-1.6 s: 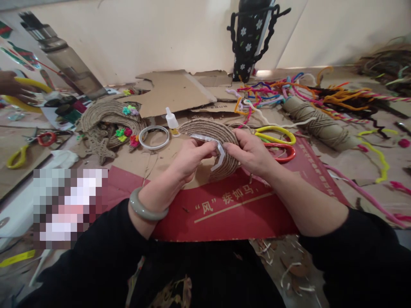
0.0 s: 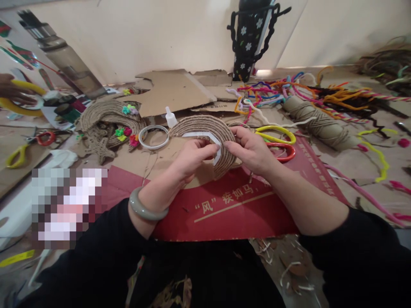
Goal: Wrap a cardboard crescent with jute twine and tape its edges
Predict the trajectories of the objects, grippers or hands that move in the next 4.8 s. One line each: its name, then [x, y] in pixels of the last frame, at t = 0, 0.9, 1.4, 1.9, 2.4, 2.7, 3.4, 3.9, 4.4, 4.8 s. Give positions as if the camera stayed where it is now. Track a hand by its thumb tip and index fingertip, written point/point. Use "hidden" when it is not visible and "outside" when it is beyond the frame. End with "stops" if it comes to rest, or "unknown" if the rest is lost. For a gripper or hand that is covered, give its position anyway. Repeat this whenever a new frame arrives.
jute-wrapped cardboard crescent: [215, 131] [215, 128] [215, 126] [214, 126] [214, 127] [210, 123] [212, 120] [215, 119] [210, 125] [211, 126]
left hand: [222, 146]/[222, 145] [224, 151]/[223, 150] [225, 150]/[221, 152] [225, 153]/[220, 155] [224, 152]/[219, 156] [221, 146]/[217, 150] [224, 148]/[222, 152] [225, 149]/[222, 156] [223, 145]/[221, 148] [225, 147]/[220, 153]
right hand: [223, 144]/[219, 139] [225, 144]/[216, 135] [226, 143]/[217, 135] [226, 144]/[217, 136] [226, 144]/[216, 135] [223, 145]/[214, 134] [226, 140]/[220, 132] [227, 139]/[220, 130] [221, 146]/[216, 134] [225, 147]/[221, 136]

